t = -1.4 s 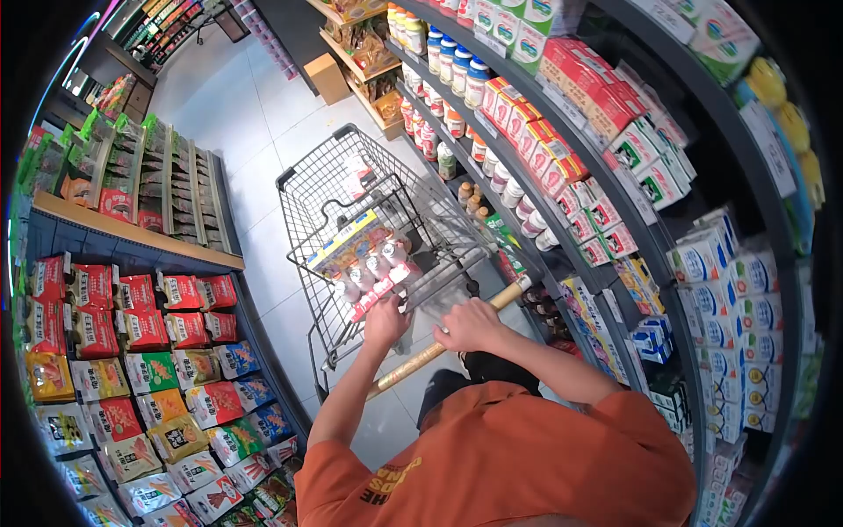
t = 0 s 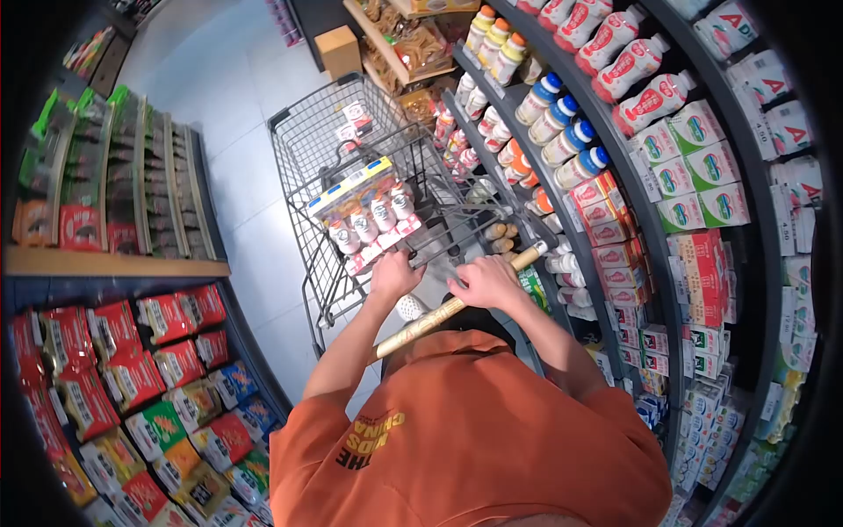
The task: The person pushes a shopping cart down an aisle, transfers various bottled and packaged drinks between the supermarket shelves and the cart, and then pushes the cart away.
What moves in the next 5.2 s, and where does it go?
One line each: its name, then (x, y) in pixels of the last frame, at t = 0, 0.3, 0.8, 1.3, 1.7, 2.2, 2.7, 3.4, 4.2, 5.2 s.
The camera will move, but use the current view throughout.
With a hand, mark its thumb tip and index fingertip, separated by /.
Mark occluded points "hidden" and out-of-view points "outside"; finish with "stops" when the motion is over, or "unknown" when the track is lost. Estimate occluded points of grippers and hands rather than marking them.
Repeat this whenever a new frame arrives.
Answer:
wire shopping cart: (375, 204) (366, 166) (366, 123) (360, 103) (354, 94) (358, 99) (359, 97) (357, 103) stops
white and red peanut milk bottle: (652, 103) (652, 103) (652, 103) (652, 103) (652, 103) (652, 103) (658, 97) (629, 63) (437, 82) (413, 108)
left hand: (423, 268)/(408, 258) (409, 230)/(393, 224) (397, 184)/(381, 187) (395, 163)/(377, 165) (386, 149)/(371, 150) (384, 144)/(374, 143) (385, 143)/(374, 142) (409, 109)/(406, 86) (397, 96)/(386, 96) (404, 146)/(400, 125)
right hand: (453, 284)/(470, 284) (436, 238)/(449, 239) (419, 189)/(428, 193) (412, 158)/(423, 163) (404, 144)/(417, 146) (475, 73)/(488, 67) (675, 55)/(698, 74) (667, 27)/(672, 38) (436, 74)/(448, 60) (418, 120)/(419, 107)

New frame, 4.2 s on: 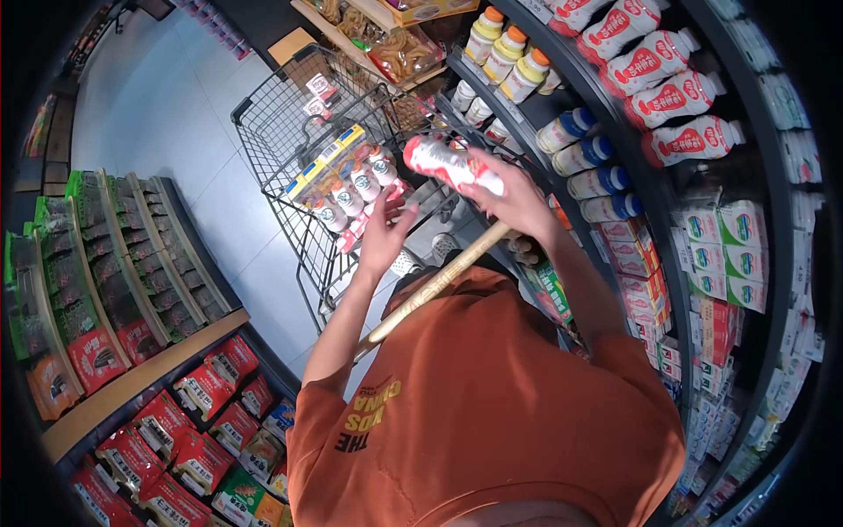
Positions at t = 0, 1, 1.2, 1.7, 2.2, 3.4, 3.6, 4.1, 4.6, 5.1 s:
white and red peanut milk bottle: (452, 163) (411, 158) (412, 159) (416, 158) (417, 161) (439, 158) stops
white and red peanut milk bottle: (692, 140) (692, 140) (692, 140) (692, 140) (692, 140) (692, 140) (698, 136) (695, 177) (527, 183) (461, 219)
left hand: (415, 206)/(394, 189) (427, 244)/(416, 217) (427, 248)/(417, 220) (423, 256)/(416, 229) (422, 259)/(414, 235) (516, 248)/(503, 213) (517, 252)/(504, 225) (523, 239)/(511, 201) (468, 163)/(483, 184) (412, 200)/(418, 188)
right hand: (466, 192)/(471, 152) (425, 183)/(421, 163) (419, 185)/(420, 170) (414, 181)/(422, 163) (420, 168)/(420, 160) (664, 149)/(690, 149) (697, 135)/(744, 163) (685, 171)/(723, 168) (599, 160)/(570, 133) (495, 235)/(478, 197)

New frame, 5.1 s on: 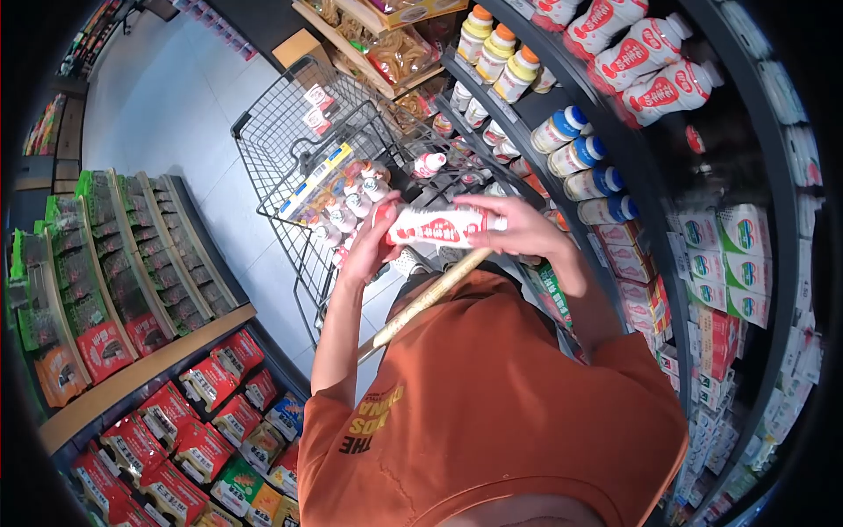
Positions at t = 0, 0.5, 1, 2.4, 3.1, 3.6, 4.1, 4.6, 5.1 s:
white and red peanut milk bottle: (444, 227) (411, 162) (403, 162) (408, 170) stops
white and red peanut milk bottle: (668, 91) (668, 91) (668, 91) (668, 91) (695, 133) (482, 186) (435, 202) (415, 148) (414, 143)
left hand: (392, 209)/(403, 196) (433, 259)/(415, 228) (430, 260)/(415, 227) (430, 258)/(415, 228) (438, 245)/(420, 211) (450, 216)/(445, 186) (404, 211)/(383, 183) (423, 250)/(408, 222) (422, 251)/(410, 224)
right hand: (471, 244)/(458, 205) (415, 177)/(407, 149) (408, 176)/(412, 147) (470, 131)/(476, 121) (672, 120)/(725, 130) (537, 164)/(524, 141) (469, 216)/(450, 177) (428, 174)/(417, 143) (438, 164)/(417, 143)

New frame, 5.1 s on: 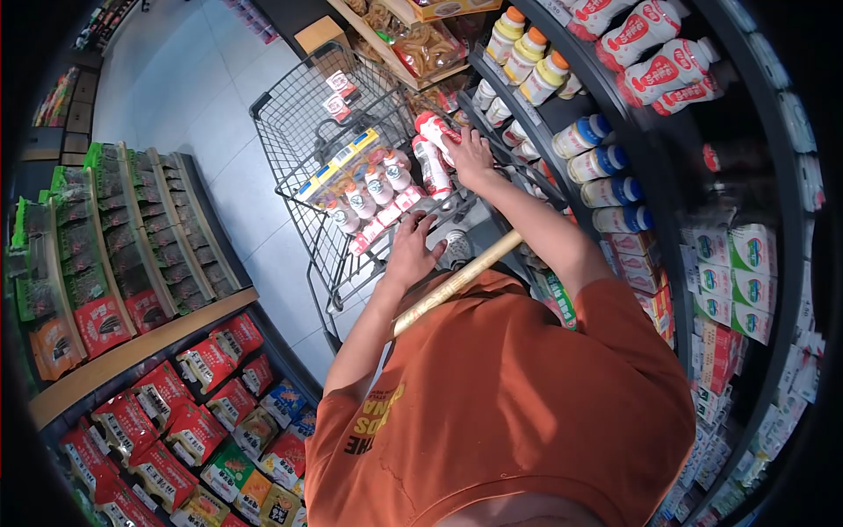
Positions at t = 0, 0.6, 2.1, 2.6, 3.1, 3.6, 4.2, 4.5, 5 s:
wire shopping cart: (365, 180) (365, 180) (365, 180) (365, 180) (365, 180) (371, 208) (397, 235) (403, 264) (421, 302)
white and red peanut milk bottle: (665, 71) (665, 71) (471, 207) (423, 157) (427, 153) (549, 365) stops
left hand: (443, 243)/(433, 216) (442, 244)/(433, 218) (419, 182)/(426, 181) (446, 255)/(427, 218) (421, 253)/(405, 223) (423, 272)/(409, 257) (455, 308)/(444, 296) (461, 340)/(451, 323) (473, 381)/(465, 364)
right hand: (463, 160)/(443, 137) (582, 92)/(603, 86) (513, 224)/(492, 189) (434, 185)/(425, 152) (434, 192)/(435, 151) (461, 241)/(479, 211) (507, 280)/(503, 265) (521, 309)/(519, 302) (523, 357)/(528, 346)

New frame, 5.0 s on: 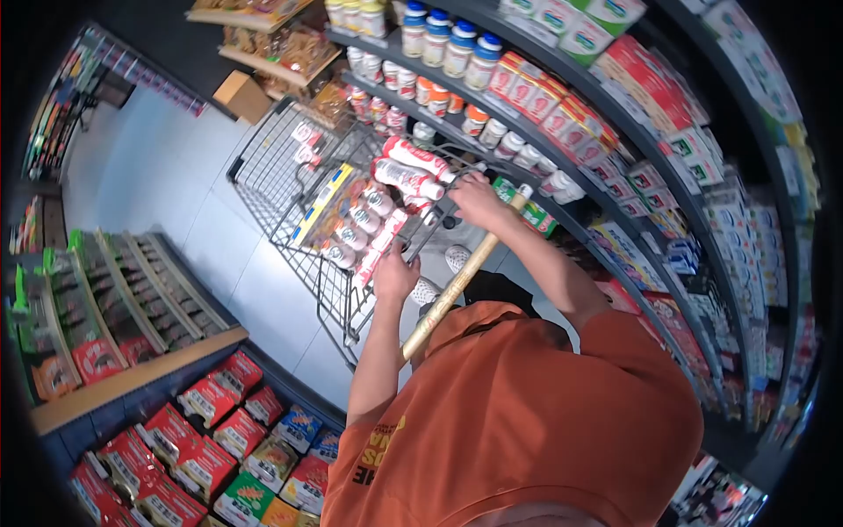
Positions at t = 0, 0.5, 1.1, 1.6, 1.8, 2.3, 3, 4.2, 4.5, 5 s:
wire shopping cart: (349, 217) (386, 229) (450, 254) (475, 284) (483, 291) (516, 311) (589, 328) (597, 310) (590, 310) (583, 321)
yellow and blue drink carton multipack: (325, 207) (325, 207) (325, 207) (325, 207) (325, 207) (525, 321) (585, 326) (687, 254) (673, 241) (650, 221)
left hand: (417, 259)/(402, 246) (452, 279)/(436, 268) (512, 298)/(496, 289) (538, 320)/(521, 307) (546, 330)/(528, 317) (553, 322)/(536, 308) (584, 345)/(577, 322) (638, 346)/(634, 313) (633, 357)/(628, 330) (626, 375)/(625, 349)
right hand: (458, 215)/(456, 201) (494, 238)/(488, 225) (549, 259)/(542, 245) (576, 274)/(569, 268) (586, 280)/(573, 273) (600, 296)/(591, 290) (646, 324)/(656, 302) (688, 274)/(695, 262) (677, 255)/(684, 245) (655, 235)/(660, 220)

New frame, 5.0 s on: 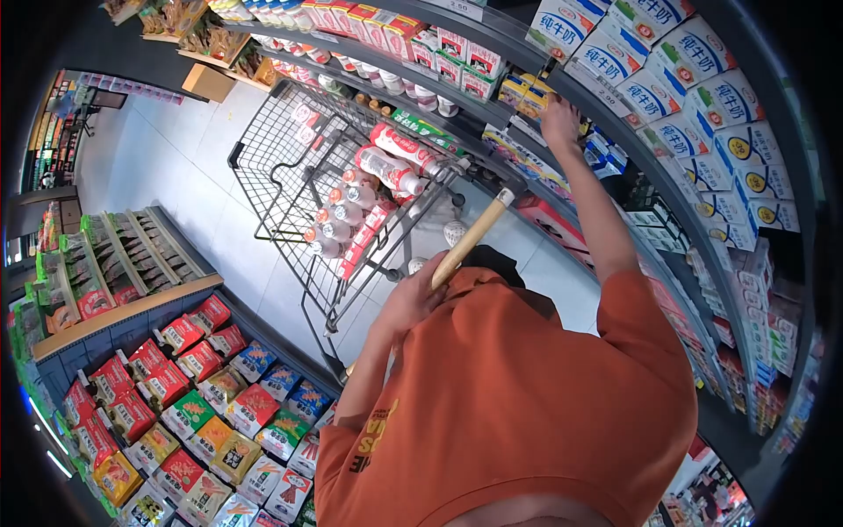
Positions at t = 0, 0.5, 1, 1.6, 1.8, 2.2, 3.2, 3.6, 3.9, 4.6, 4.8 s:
wire shopping cart: (342, 204) (337, 215) (327, 232) (358, 248) (385, 248) (431, 273) (521, 333) (536, 349) (539, 361) (555, 361) (566, 365)
yellow and blue drink carton multipack: (529, 97) (548, 105) stops
left hand: (446, 291)/(444, 253) (441, 290)/(442, 293) (438, 305)/(441, 300) (449, 322)/(445, 302) (454, 322)/(450, 305) (484, 355)/(491, 336) (553, 397)/(550, 372) (577, 402)/(571, 375) (595, 407)/(585, 380) (533, 368)/(525, 351) (526, 363)/(524, 342)
right hand: (543, 115)/(549, 96) (440, 200)/(444, 191) (431, 219)/(453, 232) (438, 261)/(457, 258) (446, 274)/(467, 269) (485, 306)/(506, 303) (561, 368)/(572, 359) (588, 372)/(598, 366) (604, 375)/(612, 371) (611, 372)/(616, 369) (613, 371)/(620, 369)

